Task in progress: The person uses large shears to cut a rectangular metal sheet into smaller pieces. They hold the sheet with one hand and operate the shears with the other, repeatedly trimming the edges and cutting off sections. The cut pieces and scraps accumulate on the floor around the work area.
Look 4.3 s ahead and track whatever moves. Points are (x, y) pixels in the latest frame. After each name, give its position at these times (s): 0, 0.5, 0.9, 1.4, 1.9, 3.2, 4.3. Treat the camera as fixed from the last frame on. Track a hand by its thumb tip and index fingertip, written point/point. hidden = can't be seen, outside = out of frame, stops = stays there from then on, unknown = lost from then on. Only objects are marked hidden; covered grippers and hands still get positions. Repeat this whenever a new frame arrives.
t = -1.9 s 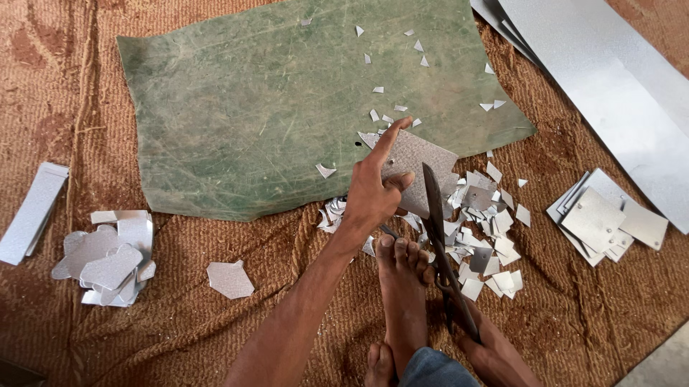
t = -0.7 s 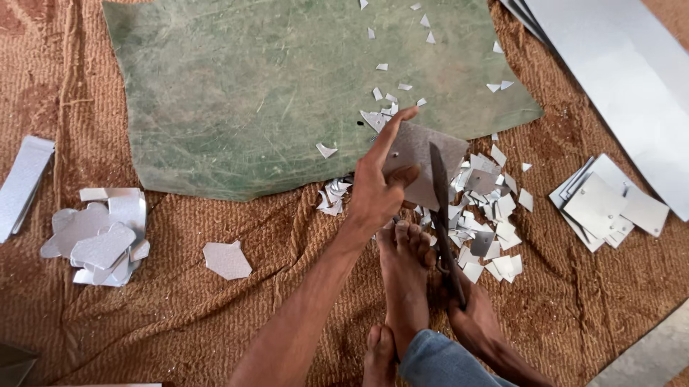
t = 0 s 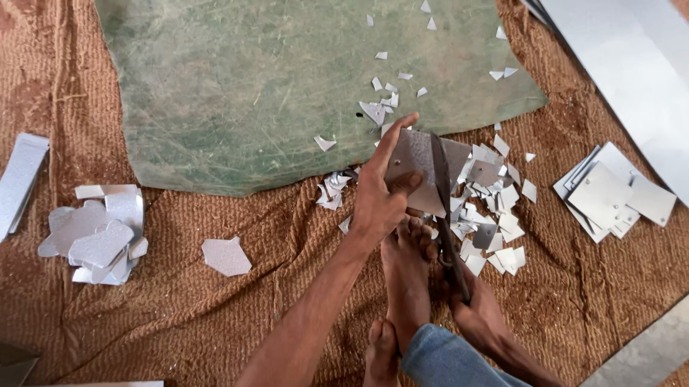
large dark metal shears: (447, 224) (449, 218) (451, 219) (454, 219) (458, 188) (449, 217) (447, 220)
silver metal sheet with punched hole: (426, 170) (427, 168) (432, 174) (429, 186) (435, 190) (421, 183) (413, 195)
left hand: (420, 180)/(413, 118) (424, 152)/(406, 125) (398, 154)/(404, 150) (402, 164)/(405, 167) (404, 199)/(408, 192) (396, 167)/(393, 163) (390, 180)/(403, 154)
right hand: (454, 293)/(437, 280) (451, 278)/(442, 281) (454, 287)/(447, 281) (470, 311)/(459, 263) (471, 310)/(459, 277) (452, 284)/(442, 272) (457, 308)/(441, 281)

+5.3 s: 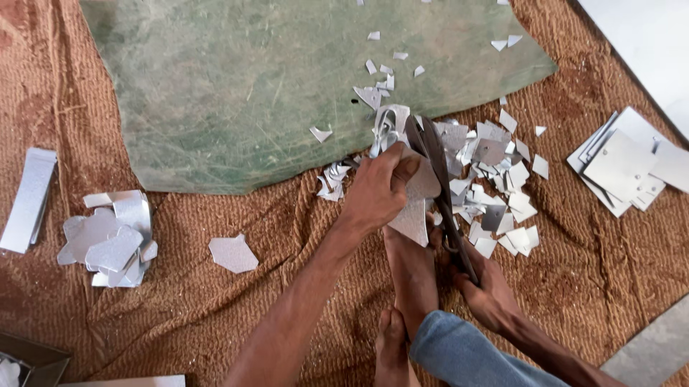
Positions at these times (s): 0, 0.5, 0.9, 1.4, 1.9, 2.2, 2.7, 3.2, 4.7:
silver metal sheet with punched hole: (416, 191) (396, 165) (401, 131) (394, 144) (398, 148) (398, 149) (397, 152) (401, 160) (408, 141)
left hand: (410, 168)/(408, 157) (393, 179)/(380, 166) (401, 129)/(382, 124) (394, 157)/(360, 130) (394, 162)/(370, 129) (396, 163)/(372, 134) (393, 165)/(368, 136) (397, 175)/(375, 143) (399, 152)/(408, 111)
right hand: (458, 275)/(445, 255) (463, 285)/(450, 256) (462, 278)/(450, 260) (461, 281)/(455, 238) (473, 303)/(477, 252) (476, 299)/(475, 253) (463, 272)/(449, 258) (469, 281)/(452, 264) (469, 284)/(452, 255)

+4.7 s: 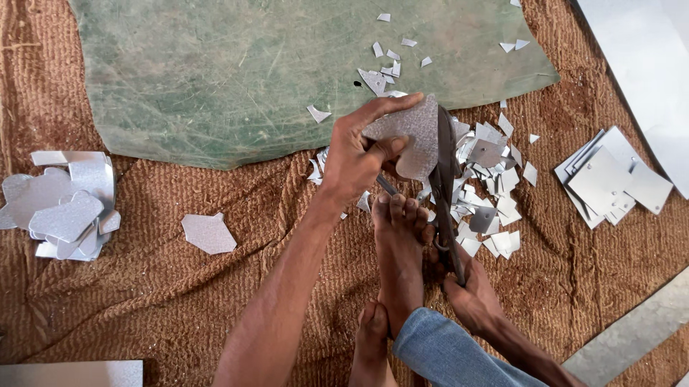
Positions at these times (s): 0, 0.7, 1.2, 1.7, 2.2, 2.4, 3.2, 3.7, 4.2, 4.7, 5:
silver metal sheet with punched hole: (411, 134) (426, 127) (421, 136) (437, 132) (452, 131) (451, 132) (433, 133) (425, 138) (422, 155) stops
left hand: (400, 145)/(417, 103) (427, 126)/(402, 48) (423, 161)/(423, 164) (416, 156)/(426, 149) (419, 152)/(431, 138) (423, 138)/(414, 91) (415, 140)/(421, 90) (426, 145)/(392, 108) (424, 171)/(394, 129) (427, 178)/(392, 145) (428, 182)/(392, 147)
right hand: (448, 285)/(434, 255) (440, 263)/(437, 262) (453, 297)/(441, 243) (447, 273)/(432, 263) (440, 254)/(436, 265) (440, 252)/(437, 265) (451, 276)/(439, 264) (457, 282)/(442, 252) (463, 295)/(455, 241) (460, 292)/(444, 244) (450, 268)/(437, 254)

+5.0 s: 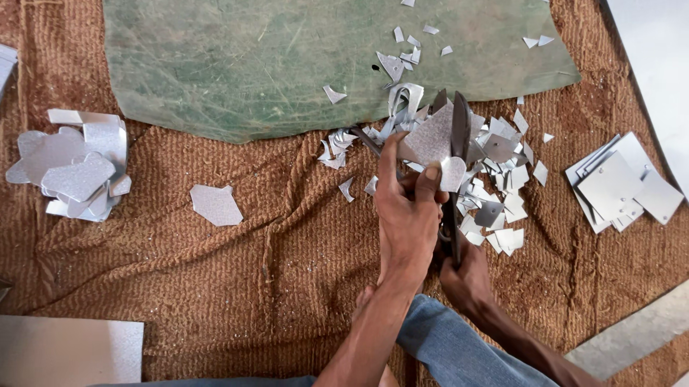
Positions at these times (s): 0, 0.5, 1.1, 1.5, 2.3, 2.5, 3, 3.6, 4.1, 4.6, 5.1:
large dark metal shears: (453, 196) (456, 202) (456, 184) (455, 178) (452, 192) stops
silver metal sheet with punched hole: (434, 143) (434, 161) (435, 177) (437, 177) (414, 151) (413, 155) (417, 152) (415, 166) stops
left hand: (437, 171)/(404, 134) (433, 188)/(404, 150) (443, 195)/(410, 164) (438, 203)/(411, 168) (396, 165)/(411, 119) (393, 166)/(409, 118) (397, 163)/(412, 106) (389, 145)/(414, 145) (398, 139)/(419, 137) (398, 133)/(420, 140) (407, 126)/(424, 143)
right hand: (449, 261)/(437, 247) (450, 274)/(451, 255) (452, 258)/(451, 223) (441, 238)/(443, 225) (464, 292)/(454, 239) (455, 291)/(457, 239) (442, 236)/(436, 227) (456, 278)/(455, 238) (460, 298)/(455, 240) (457, 297)/(459, 239) (445, 258)/(446, 245)

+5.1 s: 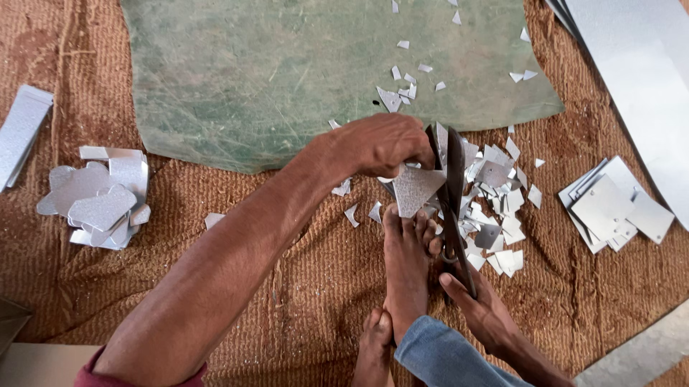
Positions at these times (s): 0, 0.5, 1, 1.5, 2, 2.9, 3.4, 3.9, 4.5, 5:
large dark metal shears: (452, 217) (451, 217) (454, 209) (458, 211) (458, 211) (458, 211) (425, 221) (431, 215) (440, 226) (445, 222)
silver metal sheet with punched hole: (416, 187) (418, 197) (300, 184) (92, 193) hidden hidden hidden (108, 194) stops
silver metal sheet with punched hole: (601, 207) (601, 207) (607, 210) (613, 212) (619, 214) (467, 296) (340, 189) (376, 127) (438, 140) (441, 140)
left hand: (406, 154)/(423, 169) (411, 165)/(435, 177) (285, 188)/(287, 175) (115, 207)/(109, 207) (375, 196)/(389, 208) (413, 259)/(424, 187) (328, 204)/(303, 180) (363, 132)/(329, 108) (407, 144)/(404, 107) (409, 143)/(407, 99)
right hand: (448, 280)/(449, 267) (452, 280)/(453, 261) (450, 273)/(447, 253) (407, 201)/(412, 192) (575, 217)/(608, 190) (446, 241)/(440, 215) (414, 294)/(435, 263) (439, 278)/(440, 264) (460, 315)/(445, 262) (457, 312)/(445, 263)

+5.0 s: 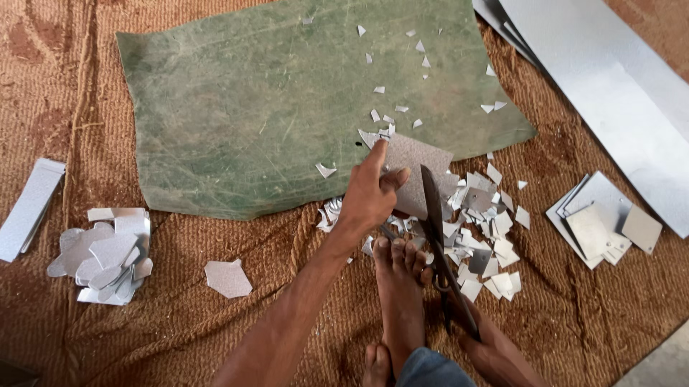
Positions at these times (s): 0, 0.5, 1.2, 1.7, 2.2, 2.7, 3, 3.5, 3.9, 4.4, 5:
silver metal sheet with punched hole: (417, 174) (420, 171) (419, 183) (419, 197) (421, 196) (420, 204) (422, 212) (426, 214) (425, 219) (424, 220) (417, 218)
left hand: (394, 177)/(387, 138) (402, 170)/(390, 134) (403, 190)/(388, 146) (413, 200)/(390, 162) (414, 195)/(392, 155) (395, 191)/(405, 196) (398, 185)/(399, 190) (409, 215)/(414, 231) (420, 228)/(422, 244) (420, 228)/(417, 243) (405, 220)/(397, 228)
right hand: (465, 341)/(447, 290) (454, 312)/(439, 297) (452, 308)/(437, 302) (460, 328)/(442, 291) (449, 305)/(438, 306) (453, 314)/(442, 305) (463, 335)/(455, 283) (470, 328)/(458, 288) (471, 332)/(460, 293) (461, 329)/(457, 285) (446, 298)/(445, 311)

